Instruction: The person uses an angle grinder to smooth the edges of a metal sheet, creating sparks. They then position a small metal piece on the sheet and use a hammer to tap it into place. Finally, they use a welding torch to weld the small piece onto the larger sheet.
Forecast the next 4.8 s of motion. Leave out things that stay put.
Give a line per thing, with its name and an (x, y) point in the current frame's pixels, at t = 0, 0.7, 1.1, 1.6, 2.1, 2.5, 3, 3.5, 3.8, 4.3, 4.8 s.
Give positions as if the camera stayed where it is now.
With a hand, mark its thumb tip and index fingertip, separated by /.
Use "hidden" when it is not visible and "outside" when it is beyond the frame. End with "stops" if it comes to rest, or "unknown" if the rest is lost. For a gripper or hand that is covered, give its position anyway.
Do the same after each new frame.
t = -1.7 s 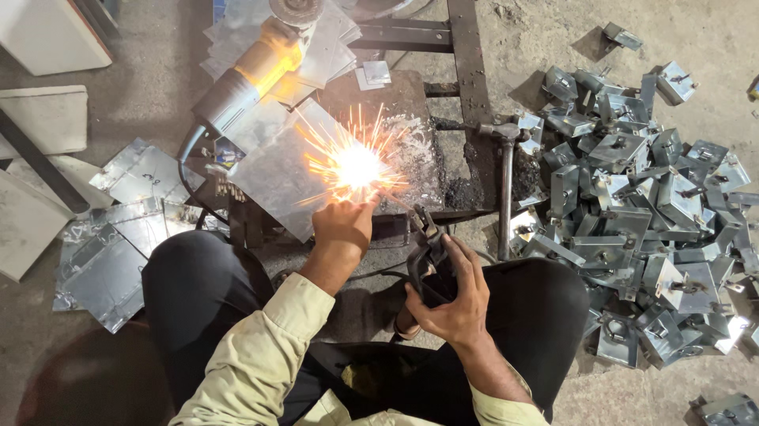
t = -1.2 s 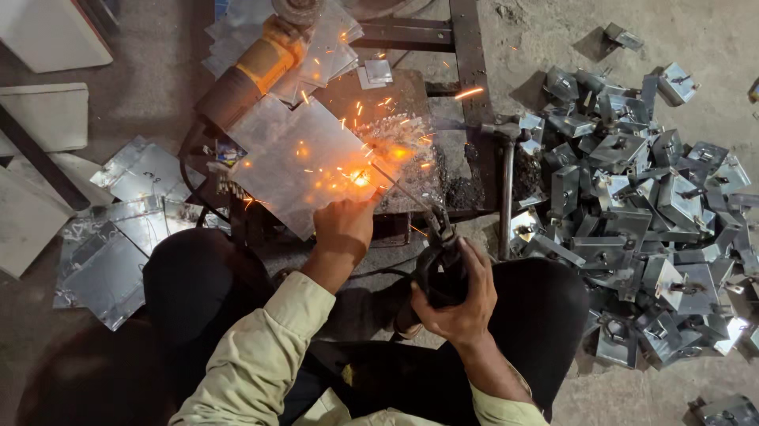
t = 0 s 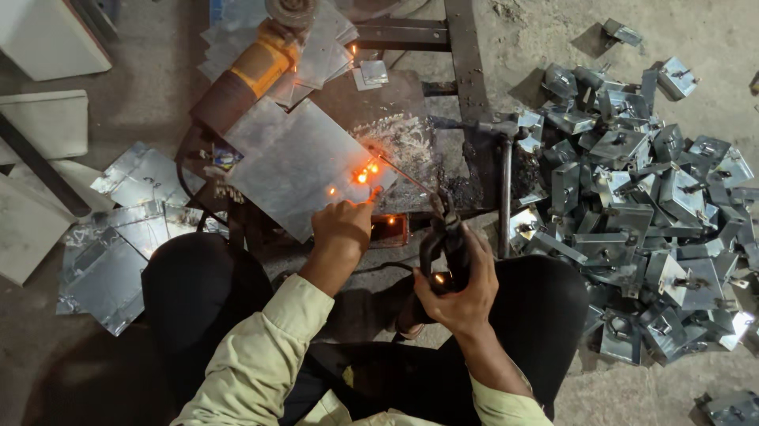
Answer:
black welding electrode holder: (449, 234) (441, 228) (441, 226) (473, 226) (464, 233) (446, 247) (438, 246) (483, 240) (460, 240) (448, 247) (557, 250)
large notched metal sheet: (302, 167) (306, 166) (299, 170) (299, 168) (306, 157) (303, 156) (302, 154) (301, 155) (302, 155) (301, 155) (293, 151)
left hand: (360, 215)/(371, 202) (357, 217)/(381, 188) (367, 211)/(358, 206) (360, 215)/(377, 190) (355, 219)/(349, 155) (355, 215)/(315, 180) (348, 212)/(315, 174) (355, 213)/(316, 185) stops
right hand: (419, 269)/(466, 228) (417, 265)/(455, 220) (417, 262)/(449, 221) (435, 260)/(491, 220) (435, 272)/(483, 234) (426, 288)/(461, 247) (420, 286)/(453, 247) (444, 281)/(496, 245) (437, 280)/(478, 242) (429, 285)/(464, 243) (506, 268)/(577, 241)

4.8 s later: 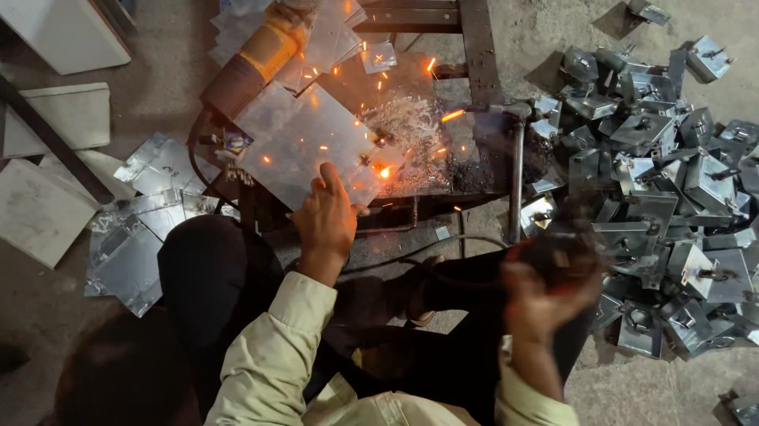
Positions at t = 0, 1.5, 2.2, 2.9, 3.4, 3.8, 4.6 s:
black welding electrode holder: (567, 246) hidden hidden hidden (613, 319) stops
small square metal piece: (382, 54) (382, 54) (382, 54) (379, 73) (401, 219) (439, 202) (453, 189)
left hand: (360, 203)/(330, 179) (282, 152)/(251, 134) (281, 150)/(250, 136) (282, 155)/(243, 124) (278, 145)/(231, 117) (273, 149)/(240, 154) (272, 150)/(251, 152)
right hand: (513, 263)/(587, 237) (404, 57)/(408, 34) (426, 75)/(430, 69) (376, 89)/(401, 69) (410, 214)/(413, 207) (440, 197)/(446, 187) (452, 188)/(460, 173)

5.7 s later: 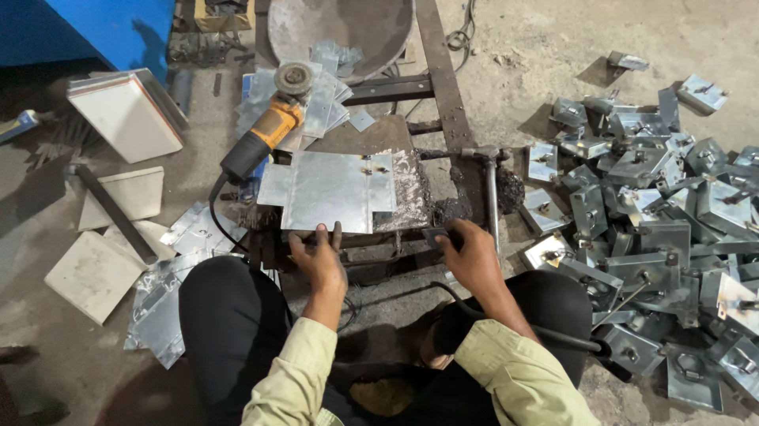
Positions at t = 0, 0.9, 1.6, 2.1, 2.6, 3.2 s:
large notched metal sheet: (328, 191) (350, 174) (365, 180) (362, 182) (361, 186) (334, 198)
small square metal piece: (435, 237) (427, 236) (419, 207) (422, 210) (422, 211) (414, 211)
left hand: (320, 229)/(310, 231) (368, 222)/(359, 215) (329, 192)/(311, 187) (319, 193)/(284, 177) (319, 198)/(297, 209) (350, 226)/(332, 197)
right hand: (438, 236)/(446, 228) (435, 236)/(438, 225) (424, 201)/(433, 186) (427, 206)/(445, 186) (430, 207)/(439, 198) (421, 214)/(420, 195)

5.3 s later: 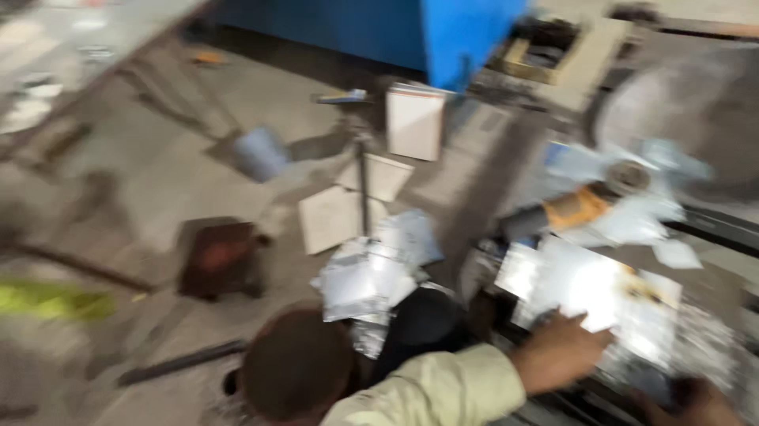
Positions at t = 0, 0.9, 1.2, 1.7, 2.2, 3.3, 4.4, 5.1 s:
large notched metal sheet: (584, 291) (512, 263) (513, 265) (516, 267) (510, 266) (514, 272) (516, 272) (506, 284)
small square metal piece: (650, 381) (601, 323) (598, 325) (602, 327) (603, 329) (616, 341) (617, 333) (603, 348)
steel ball-peen hammer: (716, 382) (716, 382) (716, 382) (716, 382) (716, 382) (716, 382) (716, 382) (710, 368)
left hand: (588, 363)/(609, 339) (522, 316)/(544, 298) (518, 321)/(545, 301) (514, 349)/(550, 299) (536, 330)/(539, 309) (473, 260)/(475, 231) (482, 296)/(451, 245) (478, 283)/(442, 243)
right hand: (643, 408)/(683, 398) (589, 329)/(597, 316) (586, 336)/(597, 324) (584, 331)/(596, 321) (581, 331)/(595, 322) (593, 345)/(610, 332) (604, 339)/(615, 324) (673, 384)/(729, 367)

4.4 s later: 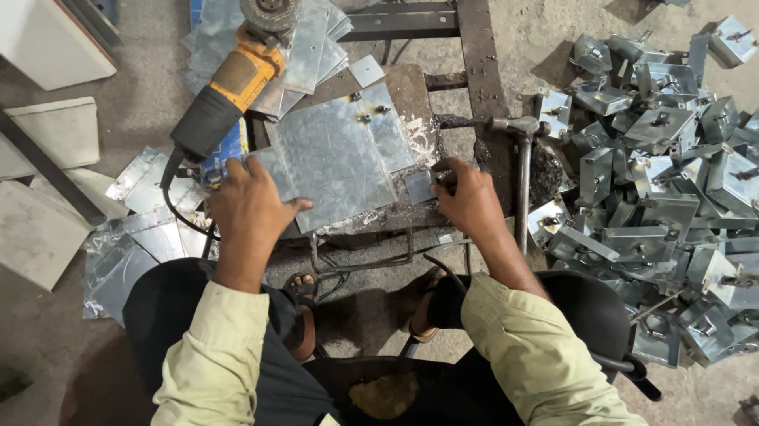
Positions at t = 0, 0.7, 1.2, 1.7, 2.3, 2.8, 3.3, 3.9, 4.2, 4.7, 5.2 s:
large notched metal sheet: (334, 161) (333, 178) (329, 169) (323, 173) (318, 166) (321, 166) (323, 176) (324, 178) (320, 179) (319, 171) (316, 180)
small square metal piece: (419, 187) (407, 215) stops
steel ball-peen hammer: (523, 169) (525, 169) (474, 178) (472, 247) (400, 204) (446, 192) (442, 227) (440, 207) (430, 188) (444, 185) (421, 193)
left hand: (311, 205)/(250, 166) (302, 192)/(245, 167) (293, 196)/(245, 173) (290, 195)/(243, 161) (288, 192)/(242, 171) (290, 194)/(246, 178) (289, 198)/(242, 180) (289, 202)/(243, 186) (288, 203)/(241, 185) (285, 198)/(237, 181) (281, 203)/(232, 178)
right hand: (435, 188)/(440, 168) (506, 193)/(539, 157) (468, 213)/(494, 166) (458, 282)/(497, 251) (430, 241)/(433, 196) (460, 231)/(480, 188) (449, 267)/(468, 226) (462, 261)/(475, 224) (448, 223)/(455, 194) (451, 236)/(460, 203) (438, 216)/(449, 185)

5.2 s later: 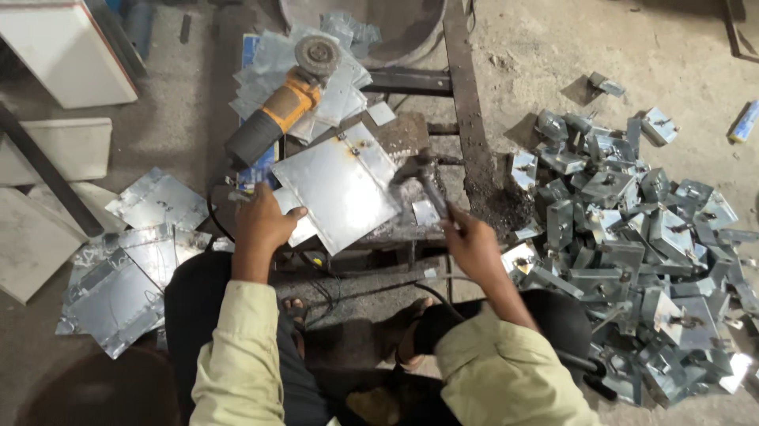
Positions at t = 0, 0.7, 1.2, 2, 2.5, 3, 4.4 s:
large notched metal sheet: (336, 192) (341, 190) (346, 191) (343, 189) (310, 200) (311, 198) (336, 210)
small square metal piece: (426, 212) (426, 212) (440, 209) (454, 189) (447, 186) (429, 195) (420, 198)
steel ball-peen hammer: (433, 195) (495, 207) stops
left hand: (305, 209)/(263, 186) (339, 210)/(325, 174) (314, 212)/(259, 180) (302, 241)/(272, 167) (260, 188)/(239, 174) (281, 195)/(250, 167) (299, 218)/(266, 191)
right hand: (441, 220)/(448, 196) (488, 233)/(507, 215) (423, 223)/(440, 199) (437, 201)/(441, 191) (436, 200)/(433, 192) (438, 206)/(438, 198) (419, 209)/(426, 198)

